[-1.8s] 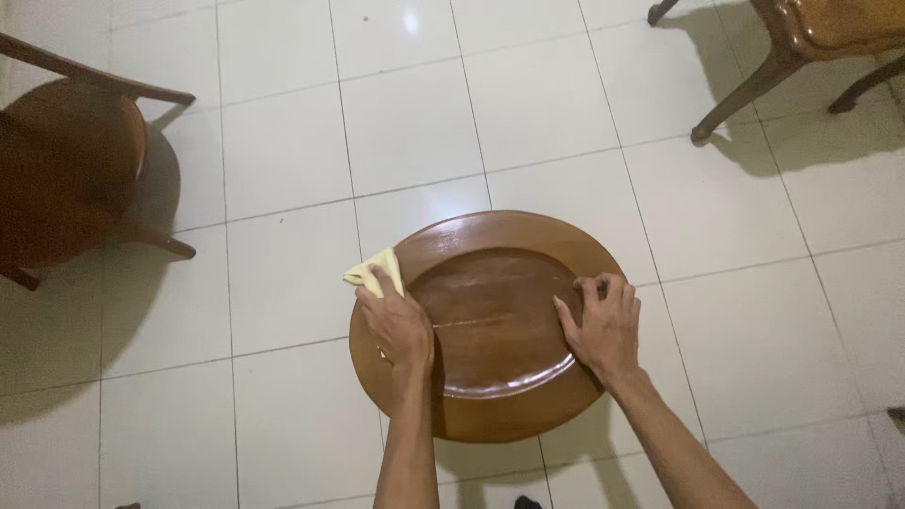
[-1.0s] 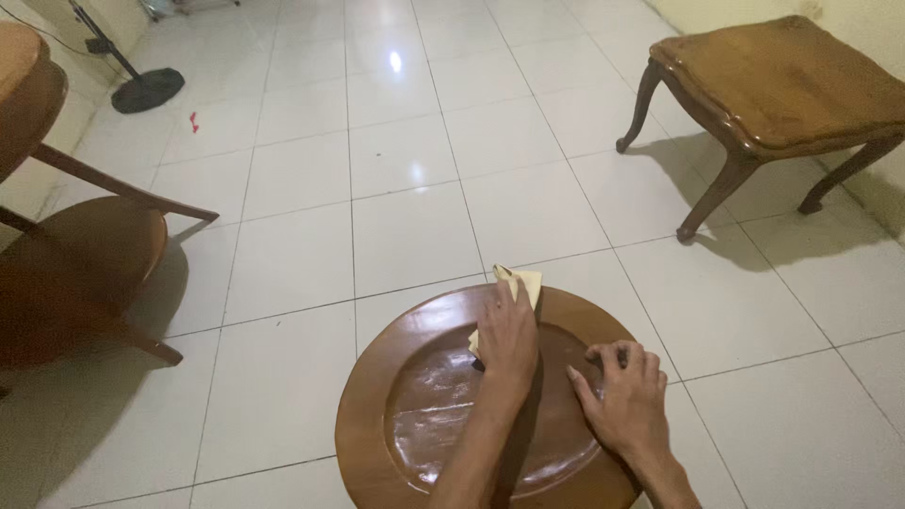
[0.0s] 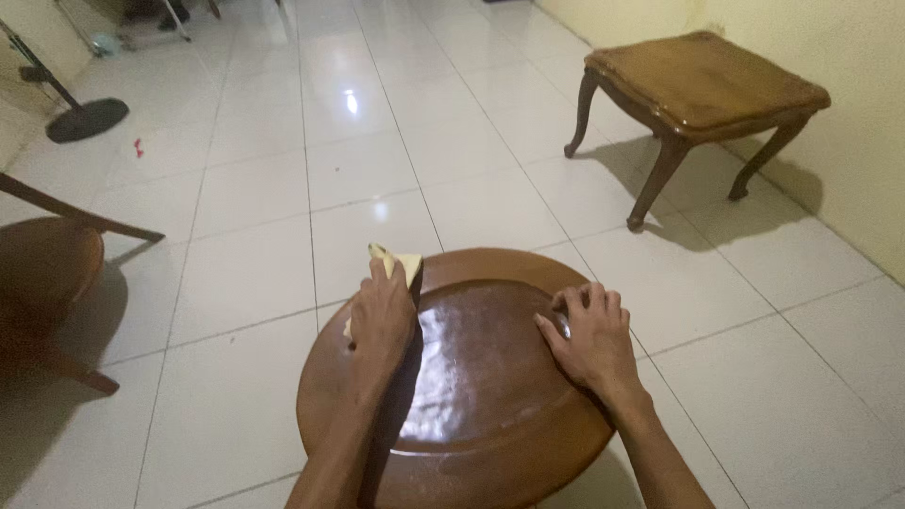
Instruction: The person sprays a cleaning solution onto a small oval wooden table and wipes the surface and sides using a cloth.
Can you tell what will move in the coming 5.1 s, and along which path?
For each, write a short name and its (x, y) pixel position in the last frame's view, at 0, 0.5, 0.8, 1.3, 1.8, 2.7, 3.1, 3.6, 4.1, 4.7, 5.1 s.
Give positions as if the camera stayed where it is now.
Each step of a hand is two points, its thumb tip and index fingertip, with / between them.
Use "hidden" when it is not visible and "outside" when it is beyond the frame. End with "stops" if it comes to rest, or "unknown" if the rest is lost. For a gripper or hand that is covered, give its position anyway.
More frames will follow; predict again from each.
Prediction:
pale yellow cloth: (393, 271) (466, 259) (491, 253) (457, 260) (412, 263) (516, 254) (465, 241) (431, 241) (559, 248) (507, 259) (428, 244)
left hand: (400, 303)/(394, 277) (463, 281)/(467, 253) (487, 269)/(490, 244) (454, 284)/(452, 256) (423, 280)/(414, 257) (515, 274)/(514, 244) (467, 266)/(462, 250) (442, 255)/(432, 241) (567, 270)/(560, 253) (498, 279)/(506, 254) (430, 266)/(429, 241)
right hand: (539, 322)/(560, 309) (541, 316)/(562, 302) (549, 311)/(562, 300) (557, 308)/(564, 301) (558, 314)/(567, 304) (568, 309)/(571, 301) (569, 308)/(572, 299) (572, 308)/(572, 299) (587, 300)/(581, 289) (592, 308)/(592, 282) (599, 316)/(596, 287)

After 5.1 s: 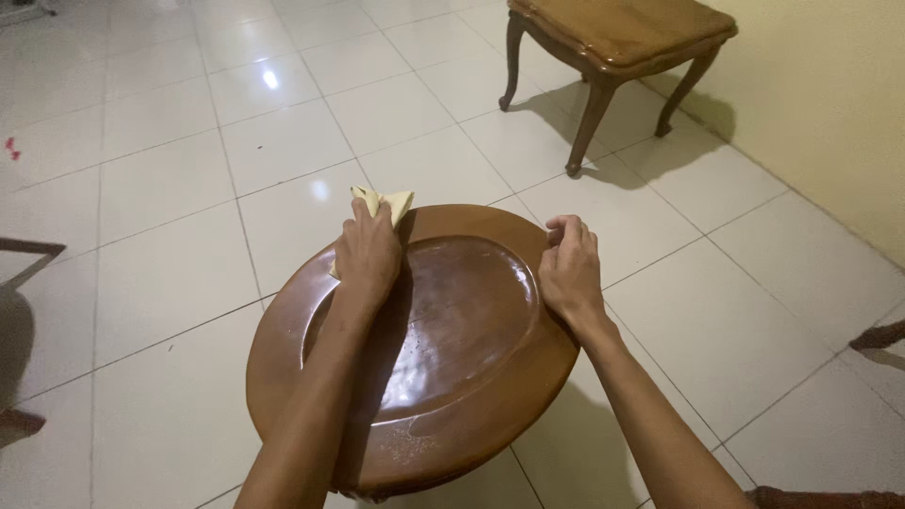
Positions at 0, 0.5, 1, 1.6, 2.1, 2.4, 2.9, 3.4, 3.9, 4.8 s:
pale yellow cloth: (380, 209) (427, 204) (489, 217) (529, 238) (456, 286) (318, 317) (273, 344) (355, 416) (263, 367) (425, 444)
left hand: (386, 230)/(381, 206) (435, 219)/(430, 205) (491, 238)/(488, 221) (535, 262)/(533, 241) (456, 330)/(451, 284) (331, 341)/(322, 308) (298, 361)/(276, 335) (380, 462)/(351, 410) (278, 390)/(264, 355) (442, 502)/(419, 436)
right hand: (555, 254)/(550, 228) (556, 260)/(551, 231) (559, 243)/(569, 222) (565, 224)/(569, 208) (548, 234)/(551, 225) (545, 241)/(548, 234) (539, 247)/(548, 234) (533, 250)/(548, 233) (531, 256)/(549, 236) (531, 258)/(554, 235)

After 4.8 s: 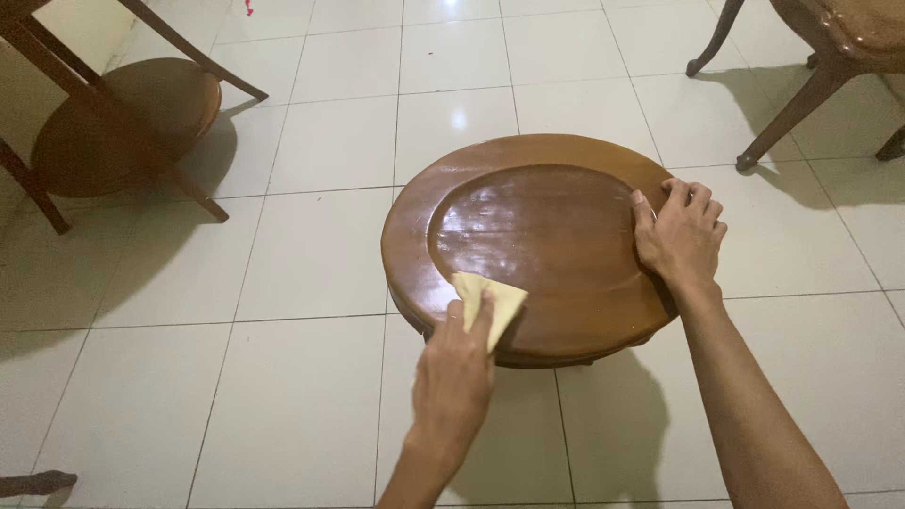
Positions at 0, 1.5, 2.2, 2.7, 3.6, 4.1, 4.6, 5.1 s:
pale yellow cloth: (485, 304) (469, 287) (481, 284) (412, 216) (475, 284) (473, 297) (379, 225) (455, 252)
left hand: (482, 352)/(482, 295) (469, 329)/(467, 281) (470, 319)/(478, 278) (415, 242)/(413, 209) (463, 319)/(472, 274) (463, 330)/(472, 283) (383, 252)/(384, 217) (450, 286)/(452, 244)
right hand: (638, 199)/(670, 188) (576, 298)/(598, 266) (587, 297)/(599, 265) stops

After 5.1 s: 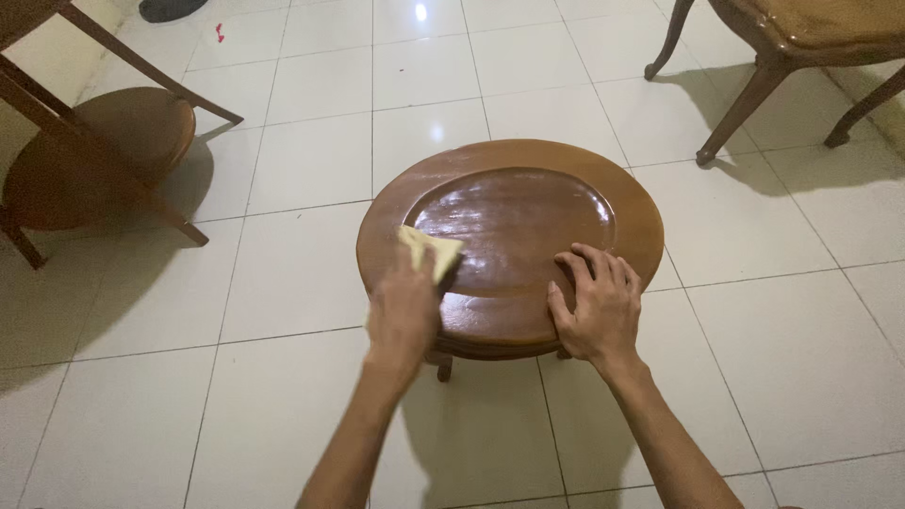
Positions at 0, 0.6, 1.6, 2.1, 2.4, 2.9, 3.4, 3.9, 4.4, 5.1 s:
pale yellow cloth: (427, 253) (391, 276) (406, 237) (468, 273) (438, 279) (432, 262) (513, 298) (405, 287) (409, 280) (484, 295)
left hand: (424, 285)/(424, 246) (402, 314)/(396, 270) (409, 264)/(402, 229) (468, 302)/(468, 266) (438, 313)/(442, 270) (444, 286)/(435, 252) (515, 340)/(510, 286) (416, 323)/(410, 278) (426, 315)/(415, 273) (482, 336)/(484, 287)
right hand: (554, 289)/(564, 260) (554, 290)/(562, 260) (557, 292)/(566, 263) (558, 292)/(565, 264) (558, 292)/(565, 264) (560, 290)/(568, 261) (565, 287)/(567, 263) (570, 289)/(570, 266) (571, 281)/(587, 252) (582, 275)/(594, 246)

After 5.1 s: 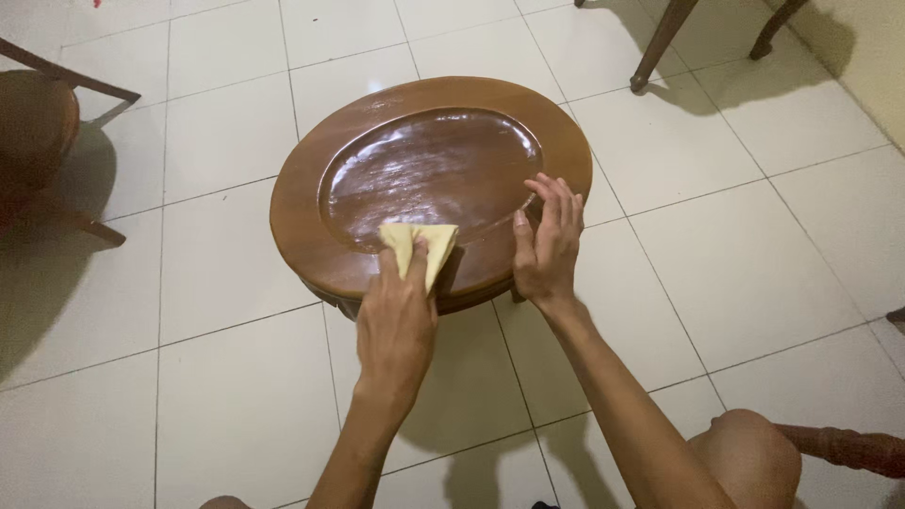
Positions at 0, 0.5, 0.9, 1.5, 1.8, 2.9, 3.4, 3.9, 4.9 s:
pale yellow cloth: (417, 249) (324, 253) (378, 234) (453, 253) (368, 260) (474, 259) (445, 228) (514, 209) (508, 200)
left hand: (421, 292)/(416, 241) (347, 289)/(329, 243) (391, 264)/(377, 221) (447, 294)/(448, 240) (383, 301)/(370, 249) (465, 303)/(471, 247) (447, 266)/(444, 220) (512, 252)/(510, 201) (501, 231)/(503, 192)
right hand: (518, 214)/(528, 181) (526, 217)/(533, 188) (518, 221)/(528, 188) (528, 217)/(542, 183) (553, 203)/(544, 182) (550, 202)/(565, 160) (553, 198)/(568, 158) (559, 194)/(567, 157) (576, 193)/(580, 155)

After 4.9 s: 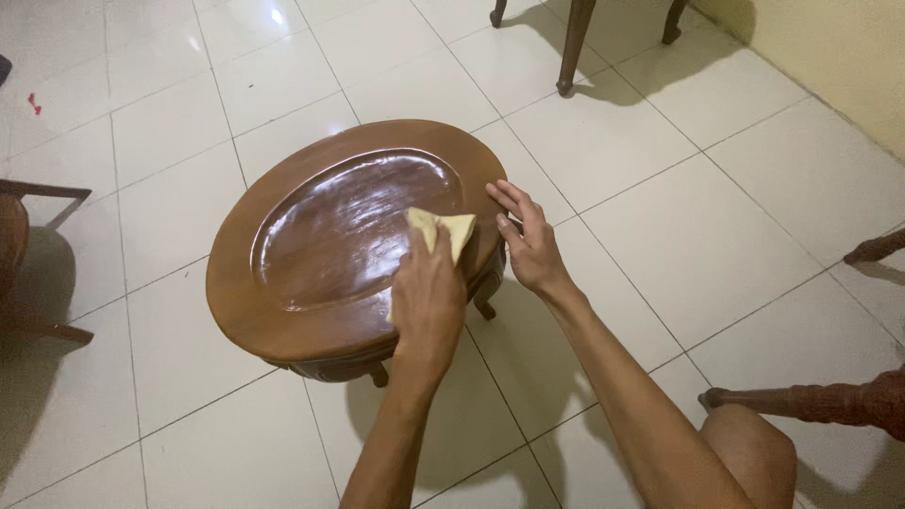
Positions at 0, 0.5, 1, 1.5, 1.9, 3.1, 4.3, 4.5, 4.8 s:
pale yellow cloth: (440, 235) (480, 235) (452, 270) (461, 208) (491, 211) (474, 167) (458, 143) (448, 167) (444, 203)
left hand: (439, 265)/(434, 228) (479, 276)/(475, 231) (447, 310)/(449, 267) (466, 233)/(462, 198) (492, 242)/(487, 207) (472, 192)/(475, 161) (456, 167)/(457, 141) (446, 190)/(450, 164) (440, 227)/(445, 202)
right hand: (502, 217)/(500, 180) (505, 215)/(514, 172) (510, 215)/(510, 178) (521, 217)/(519, 177) (549, 207)/(540, 183) (559, 214)/(542, 198) (530, 209)/(519, 190) (520, 208)/(516, 186) (487, 215)/(490, 181)

